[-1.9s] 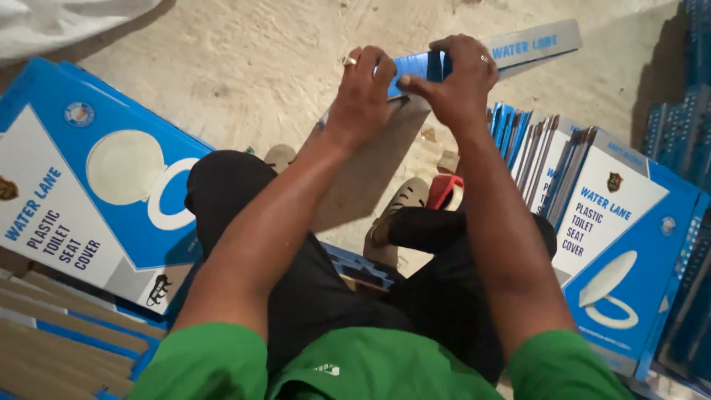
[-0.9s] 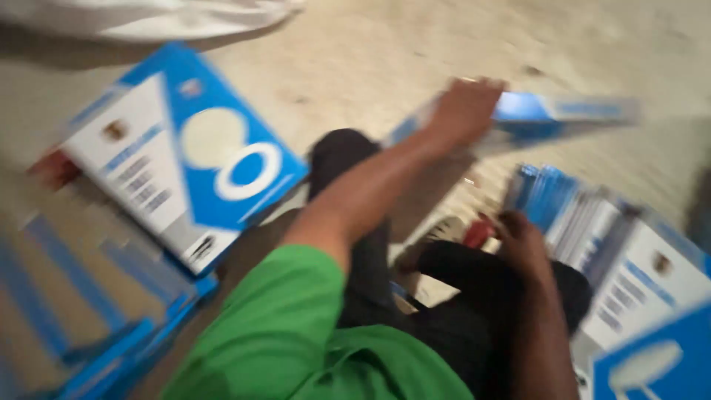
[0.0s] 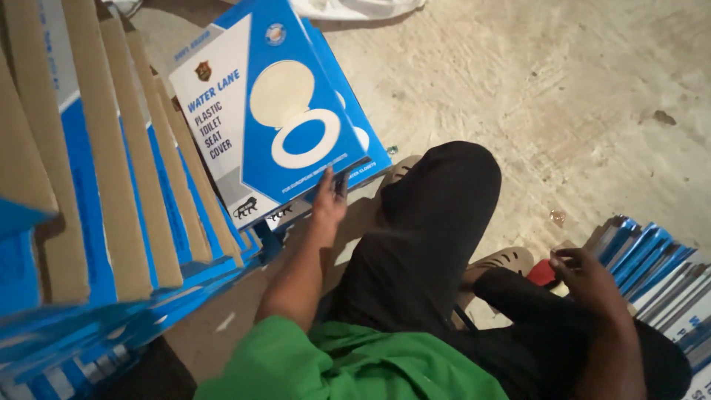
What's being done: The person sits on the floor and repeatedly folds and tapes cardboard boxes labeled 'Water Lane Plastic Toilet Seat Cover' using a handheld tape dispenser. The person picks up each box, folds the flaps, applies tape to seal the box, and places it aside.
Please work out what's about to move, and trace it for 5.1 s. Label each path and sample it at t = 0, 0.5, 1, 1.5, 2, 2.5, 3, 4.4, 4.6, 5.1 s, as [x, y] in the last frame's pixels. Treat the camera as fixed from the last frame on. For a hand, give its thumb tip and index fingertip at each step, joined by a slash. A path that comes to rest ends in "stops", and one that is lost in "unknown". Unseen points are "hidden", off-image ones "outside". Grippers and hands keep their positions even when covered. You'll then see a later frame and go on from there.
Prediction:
blue and white toilet seat cover box: [267, 109] [273, 111] [279, 111] stops
blue and white toilet seat cover box: outside outside outside outside outside outside [688, 191] [580, 164] [581, 155] [573, 162]
left hand: [330, 169]/[330, 165] [331, 162]/[346, 160] [377, 159]/[376, 164] [364, 152]/[371, 152] [421, 118]/[421, 117] [587, 179]/[593, 128] [532, 95]/[550, 77] [538, 110]/[502, 56] [540, 113]/[511, 61] [539, 118]/[515, 56]
right hand: [550, 261]/[557, 253] [548, 258]/[556, 249] [548, 263]/[558, 259] [662, 388]/[689, 386] outside outside outside [604, 197]/[657, 161] [601, 181]/[653, 141] [575, 135]/[590, 122]

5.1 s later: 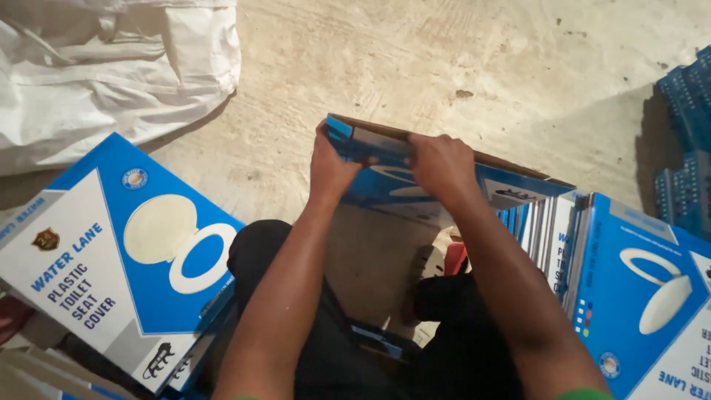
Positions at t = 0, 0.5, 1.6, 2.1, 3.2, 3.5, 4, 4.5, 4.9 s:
blue and white toilet seat cover box: [417, 183] [449, 164] [421, 178] [419, 183] [427, 184] [429, 185] [430, 193] [417, 190] [434, 204]
left hand: [377, 157]/[333, 116] [377, 163]/[361, 125] [344, 161]/[331, 118] [328, 143]/[333, 129] [352, 132]/[342, 121] [358, 126]/[329, 118] [355, 138]/[337, 118] [364, 139]/[350, 122] [402, 191]/[414, 141]
right hand: [408, 161]/[413, 146] [398, 158]/[395, 147] [506, 208]/[511, 182] [503, 199]/[521, 177] [532, 176]/[522, 167] [519, 182]/[542, 176] [505, 171]/[559, 143] [446, 155]/[457, 150] [441, 172]/[448, 170]

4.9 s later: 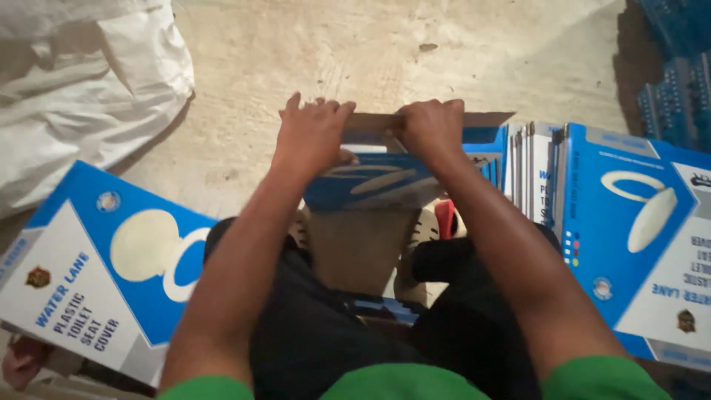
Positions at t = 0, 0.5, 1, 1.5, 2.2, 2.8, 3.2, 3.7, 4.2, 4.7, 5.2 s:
blue and white toilet seat cover box: [383, 167] [388, 160] [400, 161] [397, 159] [419, 160] [426, 153] [425, 153] [423, 153] [423, 150] [418, 152] [413, 149]
left hand: [349, 161]/[348, 106] [359, 155]/[357, 125] [383, 149]/[407, 119] [432, 146]/[456, 117] [421, 152]/[434, 131] [423, 154]/[439, 137] [424, 154]/[438, 135] [427, 155]/[441, 138] [422, 151]/[433, 134] [412, 151]/[423, 136] [425, 157]/[442, 138]
right hand: [390, 132]/[398, 127] [402, 149]/[405, 117] [454, 150]/[467, 110] [458, 146]/[466, 110] [441, 276]/[457, 268] [433, 247]/[451, 239] [439, 235]/[439, 235] [439, 238]/[443, 244] [442, 233]/[440, 240] [441, 252]/[445, 256] [456, 245]/[455, 251]

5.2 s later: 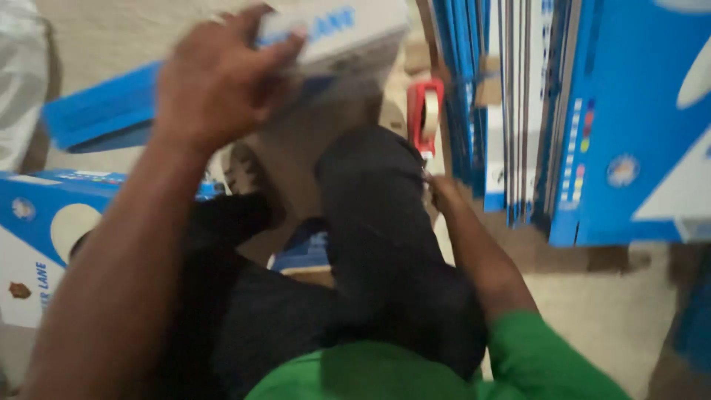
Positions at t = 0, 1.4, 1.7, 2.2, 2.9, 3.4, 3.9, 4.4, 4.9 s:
blue and white toilet seat cover box: [256, 78] [245, 111] [230, 114] [227, 111] [219, 63] [247, 27] [241, 40] [231, 51] [215, 54]
left hand: [288, 82]/[301, 39] [276, 97]/[296, 59] [272, 97]/[295, 60] [277, 104]/[284, 68] [163, 119]/[121, 67] [152, 89]/[143, 54] [158, 90]/[146, 48] [154, 87]/[145, 54] [141, 85]/[134, 48]
right hand: [436, 146]/[436, 154] [374, 54]/[434, 33] [364, 74]/outside [364, 78]/outside [488, 54]/[504, 33] [433, 148]/[449, 140] [438, 144]/[441, 144] [437, 136]/[444, 141] [442, 138]/[442, 141]

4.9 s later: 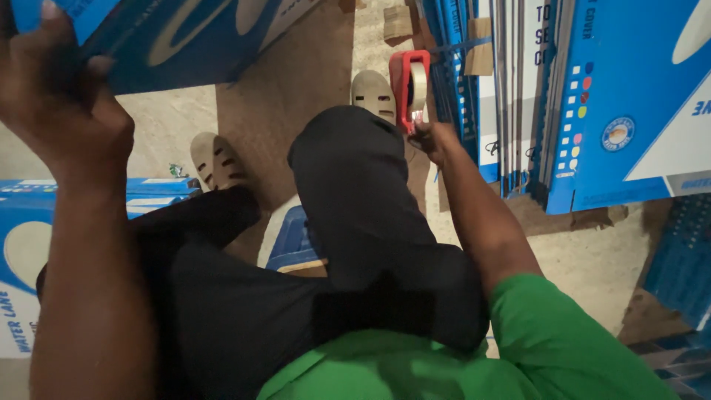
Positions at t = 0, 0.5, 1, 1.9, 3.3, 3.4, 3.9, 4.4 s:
blue and white toilet seat cover box: [172, 33] [156, 28] [174, 23] outside outside outside outside outside
left hand: [83, 71]/[71, 26] [60, 69]/[62, 39] [89, 37]/[77, 33] [92, 65]/[35, 31] [103, 63]/[16, 31] [95, 61]/[7, 26] [72, 55]/outside [93, 32]/outside
right hand: [417, 122]/[417, 125] [414, 139]/[418, 141] [412, 132]/[412, 132] [79, 6]/[110, 30] [76, 15]/outside outside [334, 106]/[342, 89] [328, 149]/[338, 127]

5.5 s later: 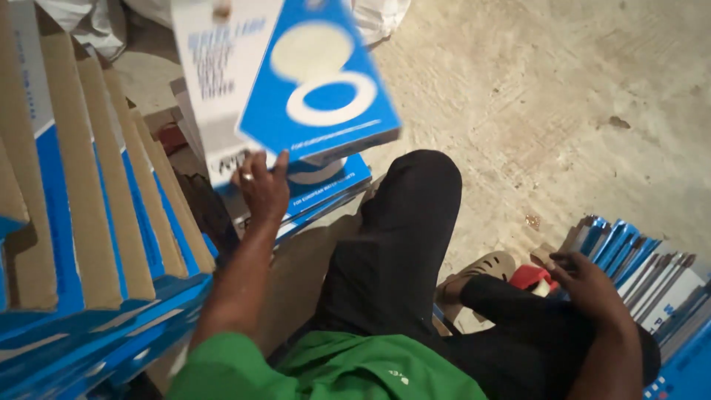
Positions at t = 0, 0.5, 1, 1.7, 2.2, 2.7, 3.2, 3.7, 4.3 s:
blue and white toilet seat cover box: [283, 78] [276, 125] [275, 109] stops
blue and white toilet seat cover box: [687, 356] [687, 356] outside outside [605, 186] [576, 145] [563, 149] [554, 152] [558, 154]
left hand: [279, 167]/[287, 152] [296, 214]/[292, 186] [355, 176]/[342, 157] [606, 153]/[611, 97] [552, 114]/[538, 68] [526, 60]/[500, 59] [529, 67]/[493, 63] [524, 78]/[486, 56] [516, 110]/[494, 57]
right hand: [552, 267]/[554, 259] [637, 284]/[651, 287] [604, 390]/outside outside outside outside [565, 183]/[612, 145] [571, 159]/[604, 135] [530, 114]/[535, 93]

